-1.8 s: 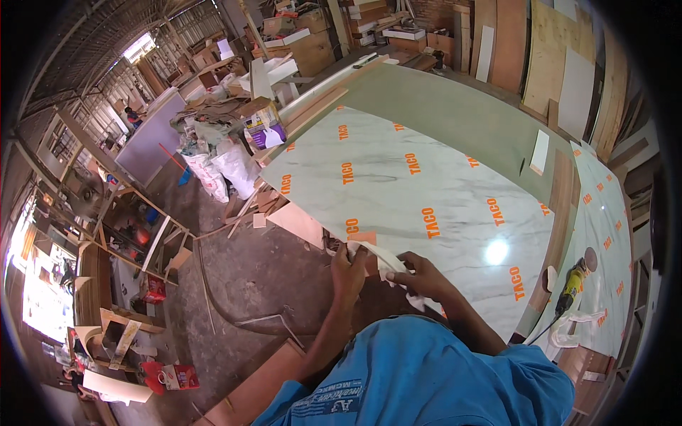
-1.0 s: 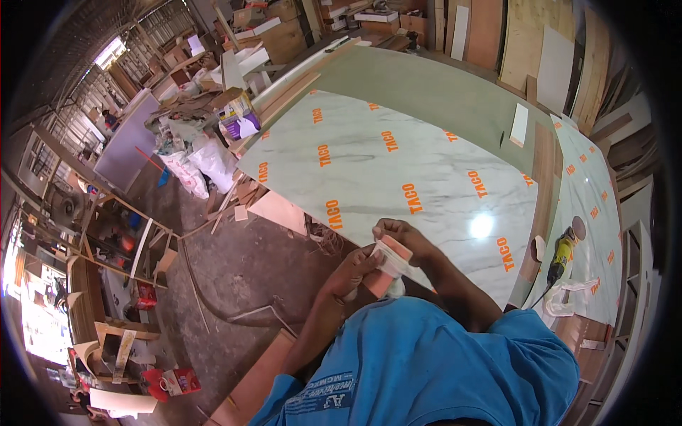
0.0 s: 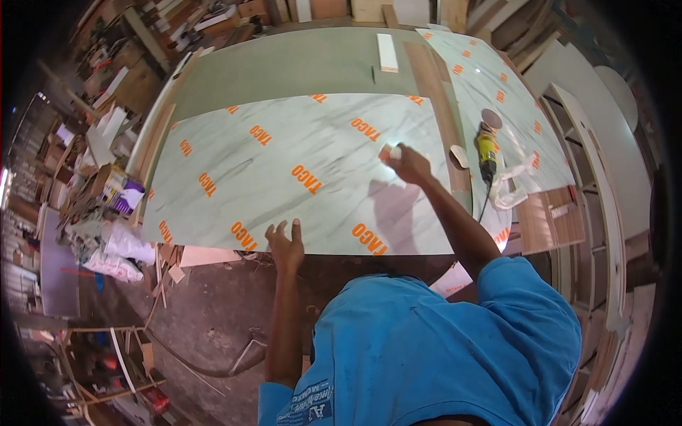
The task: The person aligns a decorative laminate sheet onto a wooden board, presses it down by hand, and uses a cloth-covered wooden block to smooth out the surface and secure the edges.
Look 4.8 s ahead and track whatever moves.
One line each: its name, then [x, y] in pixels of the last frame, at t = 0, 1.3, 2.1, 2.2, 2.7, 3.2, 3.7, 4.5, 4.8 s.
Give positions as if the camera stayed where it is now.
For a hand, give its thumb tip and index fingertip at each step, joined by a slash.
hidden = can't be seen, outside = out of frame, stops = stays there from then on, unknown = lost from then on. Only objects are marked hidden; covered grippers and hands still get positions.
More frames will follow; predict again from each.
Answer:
wooden block wrapped in white cloth: [391, 154] [416, 106] [388, 117] [388, 109] [408, 176] [422, 111] [421, 117] [436, 275] [462, 290]
left hand: [302, 219]/[288, 220] [279, 199]/[258, 198] [281, 203]/[259, 201] [280, 204]/[259, 201] [281, 197]/[260, 196] [276, 206]/[256, 204] [275, 199]/[254, 197] [280, 192]/[259, 196] [280, 193]/[261, 196]
right hand: [391, 161]/[399, 153] [411, 108]/[417, 101] [382, 124]/[390, 113] [382, 116]/[390, 105] [394, 182]/[410, 167] [411, 116]/[424, 109] [413, 122]/[424, 114] [424, 282]/[441, 270] [470, 267]/[456, 272]

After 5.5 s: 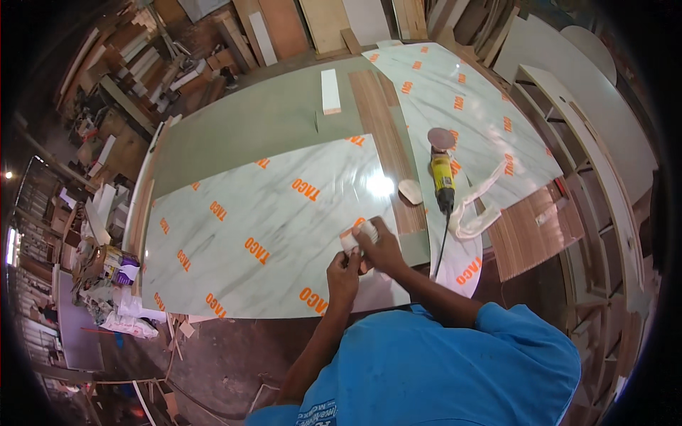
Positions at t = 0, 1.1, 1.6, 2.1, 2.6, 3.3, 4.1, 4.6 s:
wooden block wrapped in white cloth: [357, 241] [347, 215] [326, 141] [316, 154] [321, 172] [360, 262] [306, 314] [333, 307]
left hand: [359, 248]/[363, 257] [284, 270]/[262, 272] [284, 271]/[261, 272] [286, 275]/[263, 275] [287, 275]/[263, 275] [285, 270]/[262, 272] [252, 324]/[270, 309] [236, 336]/[254, 308]
right hand: [359, 232]/[370, 225] [356, 220]/[346, 212] [332, 150]/[328, 140] [323, 158]/[318, 149] [321, 174]/[317, 163] [370, 262]/[360, 254] [311, 308]/[300, 311] [340, 301]/[323, 310]

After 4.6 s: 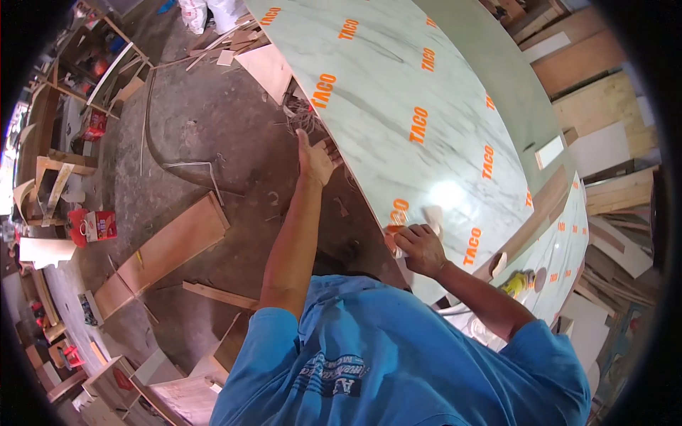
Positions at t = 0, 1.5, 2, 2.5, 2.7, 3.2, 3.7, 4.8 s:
wooden block wrapped in white cloth: [396, 240] [329, 100] [267, 11] [264, 13] [267, 14] [273, 0] outside outside
left hand: [297, 129]/[338, 136] [271, 57]/[305, 69] [281, 57]/[304, 82] [270, 49]/[300, 72] [258, 28]/[285, 44] [267, 14]/[274, 22] [266, 17]/[271, 24] [265, 15]/[267, 22]
right hand: [405, 244]/[391, 231] [340, 107]/[326, 92] [272, 16]/[266, 8] [268, 15]/[267, 7] [270, 17]/[271, 10] [274, 4]/outside outside outside

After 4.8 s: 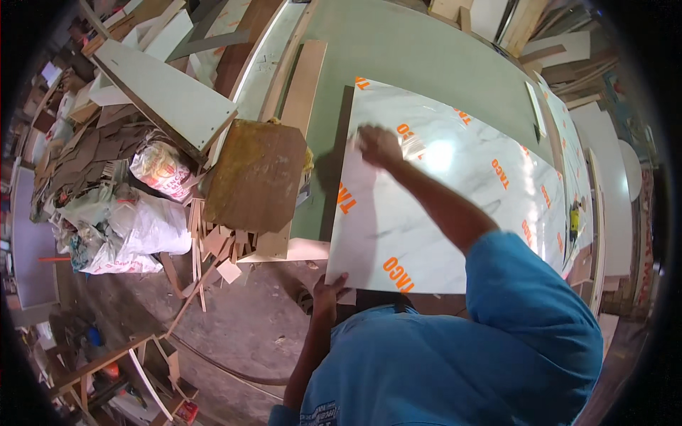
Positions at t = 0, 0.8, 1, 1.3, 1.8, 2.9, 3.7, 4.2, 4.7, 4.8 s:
wooden block wrapped in white cloth: [360, 140] [364, 86] [363, 76] [374, 171] [394, 159] [413, 191] [414, 189] [438, 151] [447, 101] [466, 112]
left hand: [348, 275]/[344, 270] [352, 288]/[346, 284] [350, 285]/[343, 283] [348, 262]/[330, 250] [358, 210]/[342, 203] [362, 202]/[340, 203] [365, 191]/[350, 169] [389, 191]/[364, 167] stops
right hand: [367, 146]/[364, 133] [361, 92]/[364, 81] [362, 80]/[366, 71] [382, 178]/[382, 171] [396, 168]/[401, 157] [418, 201]/[421, 188] [416, 195]/[422, 187] [436, 158]/[443, 151] [447, 108]/[455, 102] [464, 117]/[473, 113]

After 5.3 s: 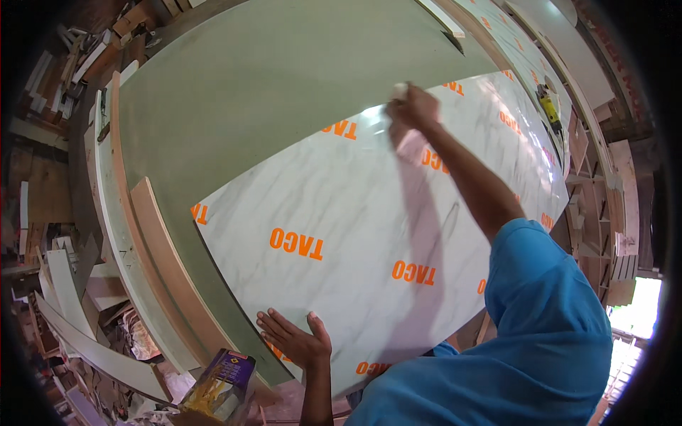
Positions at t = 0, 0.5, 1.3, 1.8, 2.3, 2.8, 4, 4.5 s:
wooden block wrapped in white cloth: [400, 96] [337, 182] [341, 309] [517, 205] [379, 343] [494, 265] [559, 201] [506, 265]
left hand: [309, 315]/[270, 311] [303, 312]/[265, 308] [286, 311]/[264, 300] [286, 316]/[261, 306] [273, 278]/[246, 271] [264, 281]/[238, 271] [243, 284]/[221, 274] [254, 278]/[238, 268]
right hand: [395, 101]/[406, 85] [338, 180]/[345, 165] [348, 314]/[350, 304] [512, 209]/[522, 205] [373, 351]/[385, 342] [488, 268]/[499, 266] [553, 201]/[560, 199] [500, 267]/[508, 263]

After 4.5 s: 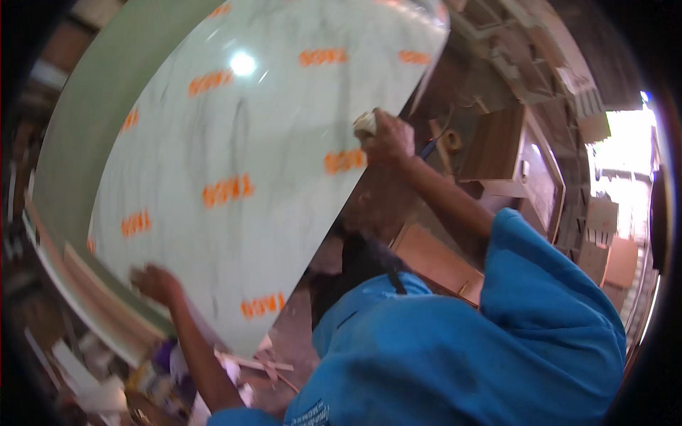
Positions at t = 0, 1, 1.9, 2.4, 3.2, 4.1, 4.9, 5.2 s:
wooden block wrapped in white cloth: [365, 126] [265, 297] [241, 350] [234, 351] [130, 276] [139, 259] [115, 245] [89, 219]
left hand: [150, 272]/[136, 271] [156, 305]/[154, 304] [241, 358]/[230, 338] [247, 365]/[235, 339] [247, 339]/[246, 329] [235, 341]/[237, 338] [224, 327]/[234, 338] [226, 329]/[237, 338]
right hand: [357, 132]/[368, 123] [270, 293]/[256, 280] [248, 340]/[236, 350] [243, 349]/[229, 353] [136, 281]/[124, 271] [147, 266]/[134, 250] [125, 252]/[115, 241] [94, 223]/[87, 212]

